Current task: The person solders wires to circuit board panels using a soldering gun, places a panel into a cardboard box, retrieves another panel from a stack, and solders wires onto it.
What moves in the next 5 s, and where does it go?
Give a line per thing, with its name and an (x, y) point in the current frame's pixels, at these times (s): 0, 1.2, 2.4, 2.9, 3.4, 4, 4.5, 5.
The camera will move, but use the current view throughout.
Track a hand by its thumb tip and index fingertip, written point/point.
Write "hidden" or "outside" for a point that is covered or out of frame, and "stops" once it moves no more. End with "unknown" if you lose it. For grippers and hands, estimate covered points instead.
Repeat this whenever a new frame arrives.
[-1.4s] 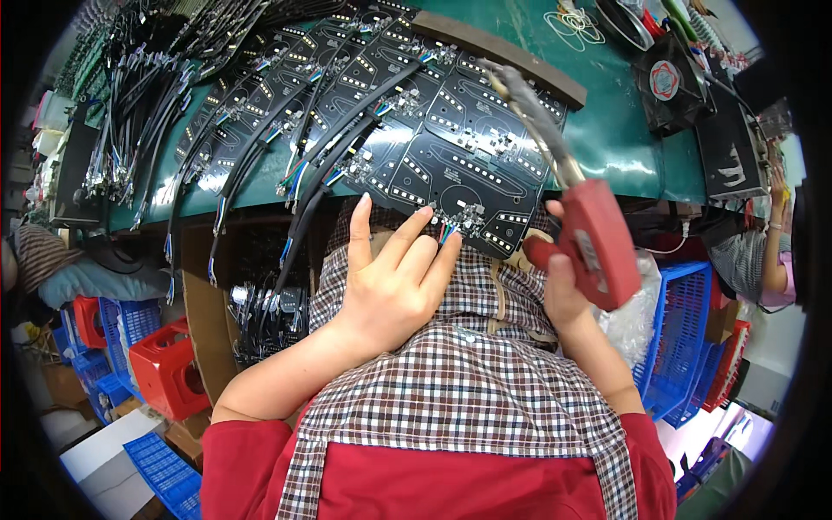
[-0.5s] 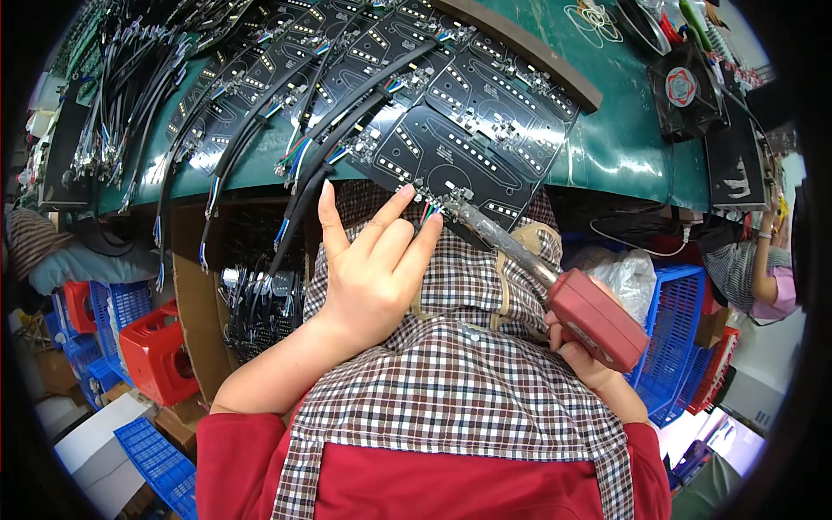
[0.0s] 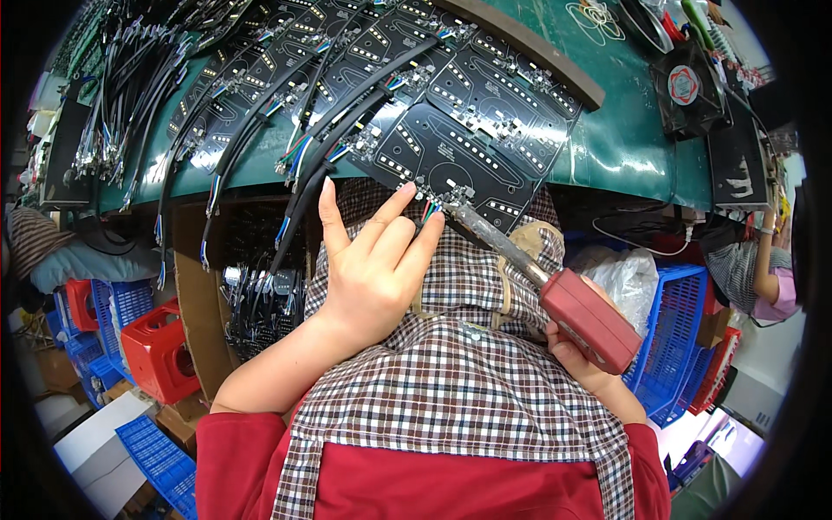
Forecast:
red soldering gun: (575, 307) (650, 202) (644, 241) (624, 245) (614, 252) (619, 256) (613, 263) (614, 273)
black cable with colored wires: hidden (152, 90) (488, 153) (476, 155) stops
left hand: (422, 238)/(431, 220) (163, 90)/(156, 79) (463, 186)/(495, 152) (457, 195)/(481, 143) (451, 190)/(478, 148) (457, 197)/(482, 143) stops
right hand: (539, 349)/(552, 305) (636, 235)/(628, 192) (653, 280)/(612, 238) (610, 293)/(595, 230) (582, 304)/(590, 241) (590, 304)/(597, 240) (577, 308)/(583, 262) (576, 310)/(578, 281)

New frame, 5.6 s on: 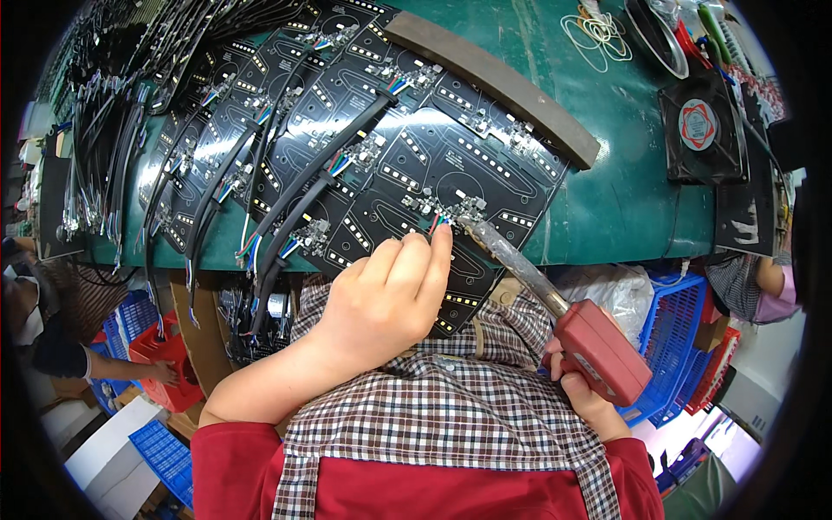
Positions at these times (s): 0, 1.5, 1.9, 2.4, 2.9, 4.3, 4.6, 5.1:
red soldering gun: (589, 338) (647, 287) (640, 277) (650, 279) (662, 259) (628, 256) (623, 259) (633, 258)
black cable with colored wires: (434, 227) (352, 263) stops
black cable with colored wires: hidden hidden (142, 127) (114, 137) (365, 177) (495, 142) stops
left hand: (419, 268)/(440, 227) (251, 112)/(245, 96) (163, 121)/(152, 110) (122, 90)/(127, 97) (484, 145)/(483, 118) (468, 190)/(483, 151) (470, 191)/(483, 152) (467, 194)/(482, 159)
right hand: (544, 374)/(549, 345) (627, 315)/(631, 274) (621, 307)/(628, 269) (625, 307)/(633, 269) (642, 296)/(639, 242) (604, 307)/(607, 236) (594, 307)/(602, 243) (610, 307)/(606, 244)

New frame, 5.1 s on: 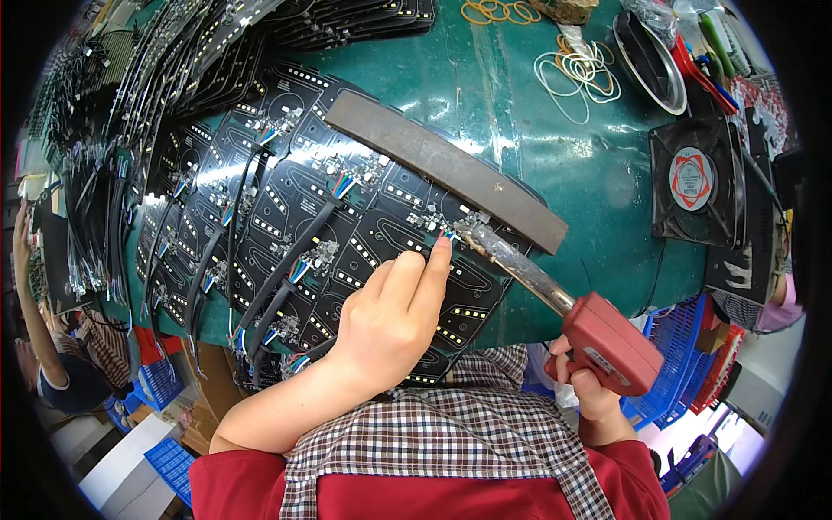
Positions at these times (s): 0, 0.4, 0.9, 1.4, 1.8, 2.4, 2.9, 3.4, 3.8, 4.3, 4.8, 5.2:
red soldering gun: (599, 330) (588, 335) (588, 338) (594, 342) (580, 345) (582, 337) (688, 317) (559, 195) (592, 344) (571, 332) (668, 352) (502, 165)
black cable with colored wires: (445, 239) (443, 239) (443, 240) (442, 244) (441, 245) (442, 243) (441, 244) (427, 276) (444, 236) (441, 239) (443, 233) (422, 263)
left hand: (425, 277)/(436, 246) (428, 275)/(439, 243) (421, 283)/(441, 238) (421, 289)/(443, 241) (423, 290)/(447, 243) (428, 283)/(445, 239) (437, 286)/(446, 241) (415, 346)/(416, 295) (425, 273)/(448, 237) (425, 280)/(443, 239) (426, 275)/(447, 235) (429, 393)/(437, 319)
right hand: (566, 382)/(575, 311) (550, 372)/(564, 324) (548, 377)/(572, 315) (548, 378)/(574, 318) (546, 370)/(563, 326) (542, 379)/(562, 320) (551, 383)/(726, 267) (549, 247)/(604, 171) (547, 382)/(586, 312) (526, 377)/(557, 309) (591, 422)/(664, 308) (537, 225)/(501, 151)

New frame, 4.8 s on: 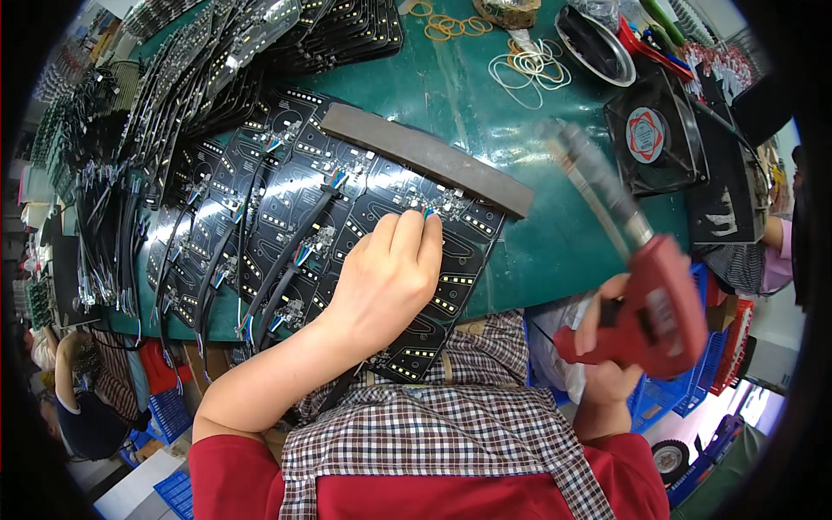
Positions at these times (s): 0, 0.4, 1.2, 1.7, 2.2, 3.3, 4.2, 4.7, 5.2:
red soldering gun: (655, 289) (467, 148) (553, 171) (552, 171) (549, 169) (555, 172) (571, 164) (580, 168) (586, 166)
black circuit board panel with cables: (406, 263) (406, 263) (326, 230) (348, 249) (380, 276) (230, 250) (226, 431) (231, 366) (263, 373)
black circuit board panel with cables: (294, 211) (294, 211) (294, 211) (294, 211) (294, 211) (244, 216) (226, 430) (236, 361) (270, 368)
black circuit board panel with cables: (205, 218) (205, 218) (205, 218) (205, 218) (205, 218) (245, 195) (235, 422) (242, 355) (275, 364)
black cable with colored wires: (426, 216) (411, 245) (303, 247) (329, 268) (340, 280) (206, 263) hidden hidden hidden
left hand: (416, 257)/(430, 217) (433, 378)/(429, 295) (347, 328)/(322, 281) (317, 331)/(313, 297) (302, 328)/(289, 276) (181, 292)/(162, 277) (206, 447)/(196, 442) (218, 372)/(212, 366) (256, 340)/(231, 332)
right hand: (592, 369)/(643, 254) (509, 201)/(461, 133) (571, 214)/(562, 148) (571, 214)/(561, 151) (568, 213)/(560, 151) (567, 207)/(566, 147) (584, 195)/(584, 137) (594, 201)/(591, 138) (598, 200)/(595, 137)

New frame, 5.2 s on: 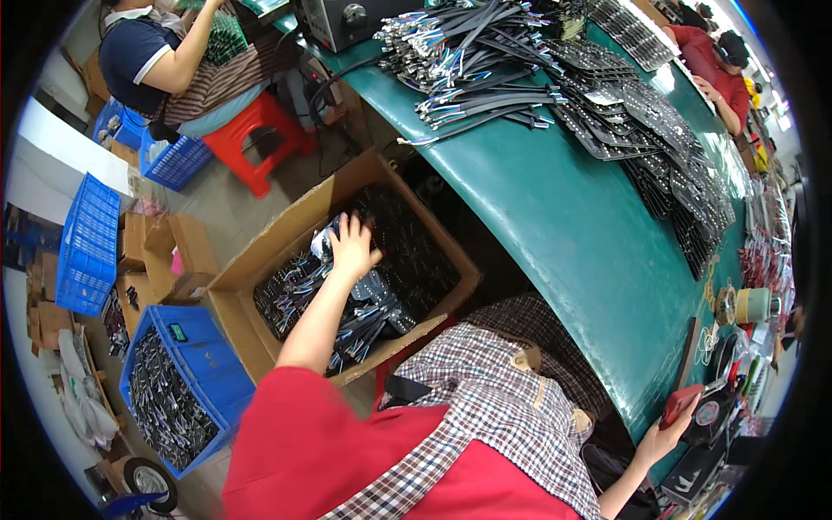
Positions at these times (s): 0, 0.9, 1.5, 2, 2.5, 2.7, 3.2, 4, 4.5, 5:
red soldering gun: (681, 403) (682, 406) (678, 404) (673, 398) (680, 379) (679, 379) (678, 378) (675, 383) stops
left hand: (370, 250)/(363, 219) (387, 273)/(396, 256) (365, 271)/(373, 234) (376, 269)/(364, 253) (637, 144)/(654, 111) (648, 153)/(662, 120) (645, 139)/(657, 125) (593, 80)/(590, 48) (585, 81)/(596, 51) (590, 77)/(608, 75)
right hand: (667, 422)/(699, 396) (666, 428)/(699, 400) (658, 425)/(694, 399) (654, 422)/(689, 396) (662, 402)/(694, 379) (660, 401)/(695, 379) (659, 403)/(693, 380) stops

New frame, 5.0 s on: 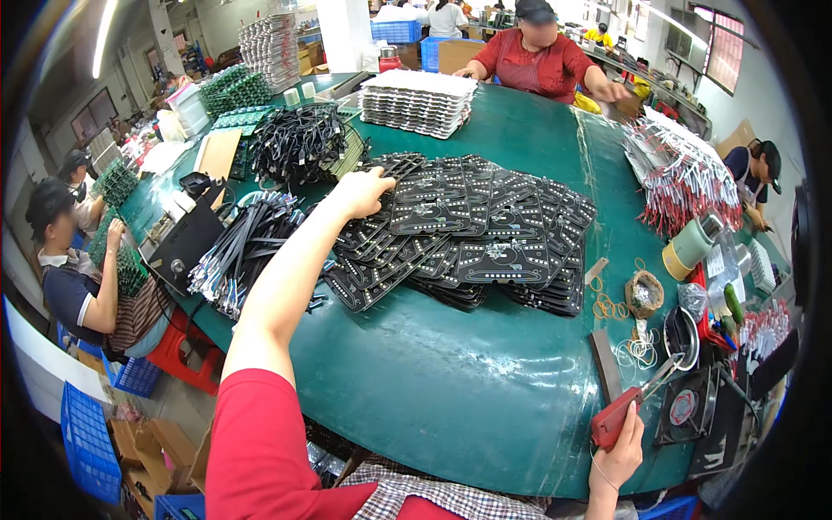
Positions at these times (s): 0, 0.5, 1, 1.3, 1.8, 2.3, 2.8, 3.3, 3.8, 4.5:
red soldering gun: (619, 412) (617, 412) (615, 411) (613, 410) (611, 408) (615, 404) (607, 435) (516, 417) (566, 468) (535, 479)
small stack of black circuit board panels: (390, 174) (382, 152) (449, 153) (449, 164) (435, 142) (447, 426) (454, 399) (446, 400) (430, 411) (450, 414)
left hand: (373, 202)/(392, 185) (358, 181)/(357, 179) (456, 181)/(443, 181) (460, 202)/(440, 193) (392, 171)/(399, 163) (375, 420)/(373, 412) (352, 405)/(371, 400) (407, 457)/(421, 465) (346, 418)/(331, 410) (398, 393)/(396, 353)
right hand: (611, 438)/(634, 404) (611, 438)/(636, 402) (611, 438)/(631, 402) (609, 436)/(629, 400) (609, 435)/(625, 401) (612, 434)/(630, 398) (569, 454)/(635, 426) (511, 449)/(541, 405) (538, 485)/(594, 467) (499, 498)/(552, 472)

